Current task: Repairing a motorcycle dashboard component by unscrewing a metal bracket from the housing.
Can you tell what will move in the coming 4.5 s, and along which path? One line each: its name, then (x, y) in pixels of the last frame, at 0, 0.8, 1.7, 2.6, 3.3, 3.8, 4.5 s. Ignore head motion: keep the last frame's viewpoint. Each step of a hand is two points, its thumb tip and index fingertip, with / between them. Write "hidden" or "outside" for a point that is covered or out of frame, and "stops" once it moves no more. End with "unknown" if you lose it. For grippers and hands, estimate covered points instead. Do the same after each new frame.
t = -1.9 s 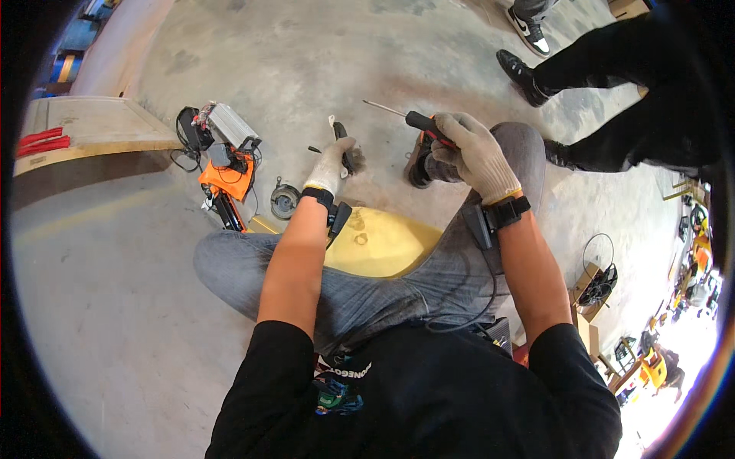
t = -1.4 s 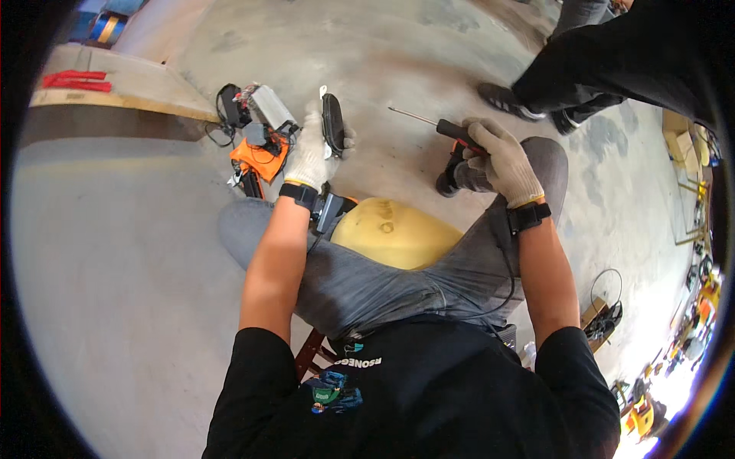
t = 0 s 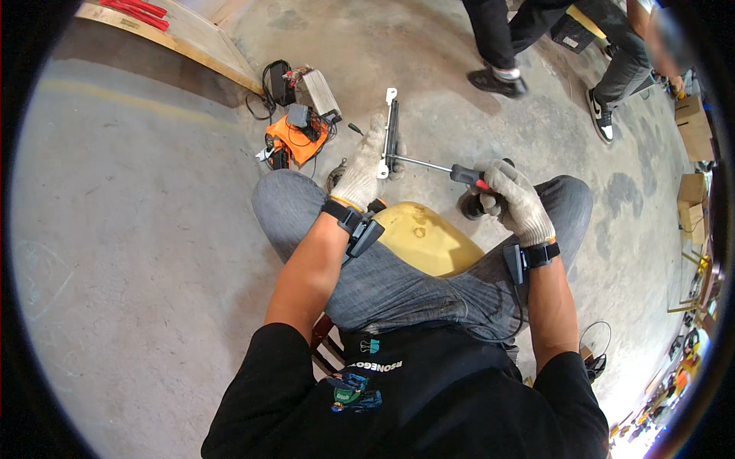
left hand: (374, 116)/(396, 140) (383, 121)/(399, 141) (382, 120)/(399, 146) (382, 122)/(397, 147) (385, 128)/(399, 144) (381, 126)/(398, 144) (384, 122)/(399, 149)
right hand: (492, 169)/(477, 171) (503, 159)/(485, 165) (508, 156)/(484, 167) (502, 163)/(488, 164) (485, 185)/(483, 178) (487, 187)/(483, 175) (496, 166)/(485, 165)

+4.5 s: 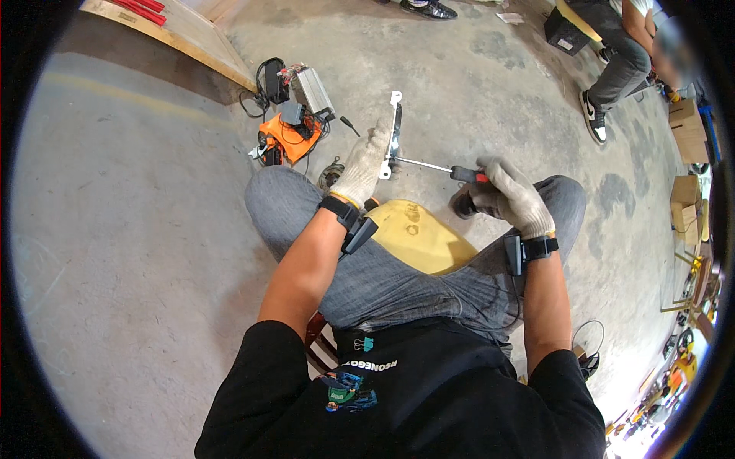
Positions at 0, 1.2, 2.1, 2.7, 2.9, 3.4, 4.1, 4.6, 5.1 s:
red and black screwdriver: (461, 173) (468, 166) (469, 166) (510, 126) (524, 129) (524, 126) (544, 145) (476, 148) (480, 150)
dashboard display unit with white bracket: (392, 134) (379, 126) (371, 125) (392, 134) (408, 141) (426, 142) (403, 138) (433, 166) (440, 171)
dark oval dashboard cover: (397, 134) (384, 122) (381, 125) (399, 134) (414, 139) (433, 144) (416, 139) (440, 167) (446, 175)
left hand: (380, 119)/(394, 147) (382, 122)/(393, 136) (384, 135)/(397, 133) (406, 140)/(409, 147) (422, 145)/(421, 153) (438, 147)/(439, 155) (399, 113)/(433, 134) (443, 174)/(434, 154) (451, 189)/(444, 163)
right hand: (490, 165)/(480, 164) (500, 161)/(491, 163) (500, 160)/(490, 164) (541, 133)/(523, 137) (536, 135)/(521, 139) (534, 136)/(518, 140) (530, 137)/(522, 151) (447, 152)/(445, 135) (451, 155)/(444, 147)

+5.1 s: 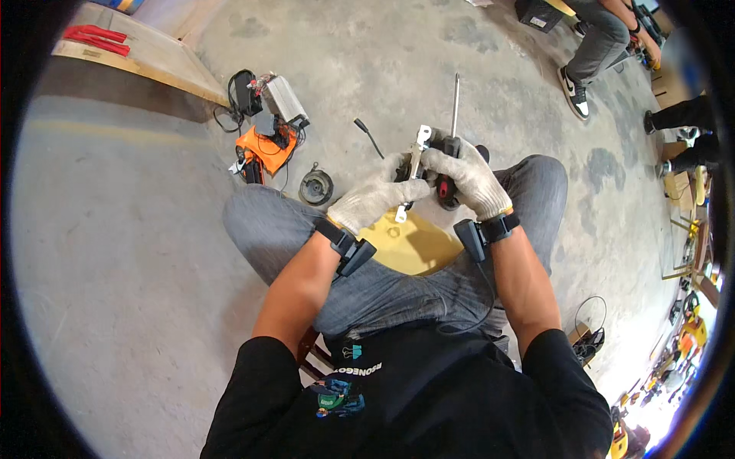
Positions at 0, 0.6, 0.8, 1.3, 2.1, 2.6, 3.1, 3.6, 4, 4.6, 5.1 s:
red and black screwdriver: (452, 145) (449, 145) (450, 145) (453, 145) (505, 136) (495, 114) (443, 78) (443, 76) (447, 76) (444, 77) (454, 72)
dashboard display unit with white bracket: (413, 171) (414, 174) (415, 172) (399, 167) (351, 130) (344, 90) (369, 93) (403, 92) (410, 96) (419, 92) (418, 95)
dark oval dashboard cover: (420, 174) (417, 193) (417, 195) (417, 184) (458, 138) (452, 130) (410, 94) (402, 83) (396, 73) (406, 68) (397, 68)
left hand: (426, 188)/(419, 161) (427, 184)/(421, 167) (426, 181)/(423, 165) (403, 160)/(421, 163) (334, 115)/(363, 112) (346, 83)/(359, 81) (384, 112)/(386, 91) (413, 111)/(418, 102) (425, 113)/(422, 104) (427, 116)/(429, 117) (425, 117)/(428, 107)
right hand: (422, 154)/(415, 145) (420, 158)/(418, 164) (423, 154)/(421, 162) (430, 146)/(428, 162) (488, 129)/(486, 132) (474, 120)/(474, 121) (431, 91)/(426, 77) (417, 88)/(419, 82) (420, 82)/(429, 83) (416, 91)/(428, 82) (428, 68)/(434, 88)

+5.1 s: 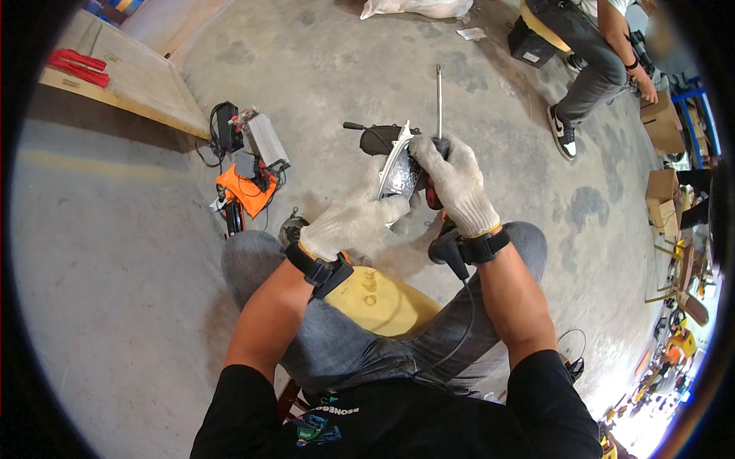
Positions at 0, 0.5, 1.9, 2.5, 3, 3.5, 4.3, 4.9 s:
red and black screwdriver: (441, 146) (430, 156) (434, 151) (436, 153) (446, 148) (444, 148) (432, 156) (501, 139)
dashboard display unit with white bracket: (400, 172) (395, 171) (394, 172) (394, 172) (403, 174) (398, 170) (392, 183) (375, 172)
dark oval dashboard cover: (380, 139) hidden (381, 145) (386, 142) (386, 145) (384, 144) (376, 148) (459, 138)
left hand: (405, 201)/(410, 183) (404, 176)/(412, 183) (397, 173)/(405, 174) (413, 190)/(409, 172) (410, 213)/(417, 182) (404, 181)/(411, 171) (412, 183)/(415, 183) (380, 175)/(397, 167)
right hand: (413, 143)/(418, 160) (403, 172)/(412, 162) (410, 155)/(411, 156) (412, 159)/(416, 157) (421, 154)/(419, 153) (418, 149)/(417, 153) (408, 161)/(407, 161) (479, 136)/(485, 124)

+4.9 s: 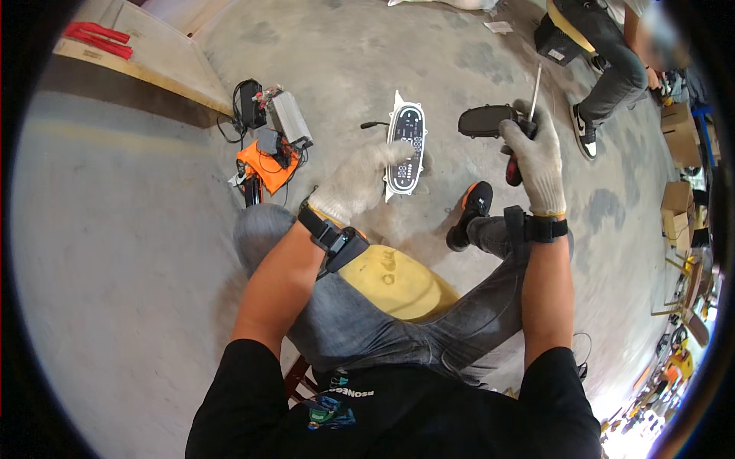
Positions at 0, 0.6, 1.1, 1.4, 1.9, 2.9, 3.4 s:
red and black screwdriver: (527, 126) (492, 153) (485, 149) (482, 150) (477, 154) (476, 165) (453, 212)
dashboard display unit with white bracket: (404, 147) (415, 162) (419, 162) (420, 161) (421, 162) (350, 137) (349, 158)
dark oval dashboard cover: (487, 122) (430, 182) (434, 176) (430, 172) (433, 172) (363, 136) (358, 161)
left hand: (409, 150)/(425, 144) (419, 129)/(451, 149) (442, 191)/(449, 165) (440, 189)/(447, 169) (439, 188)/(447, 168) (373, 131)/(381, 119) (364, 156)/(359, 134)
right hand: (507, 121)/(512, 111) (471, 163)/(457, 140) (459, 151)/(458, 137) (456, 150)/(457, 134) (457, 153)/(450, 137) (467, 154)/(465, 155) (446, 203)/(446, 204)

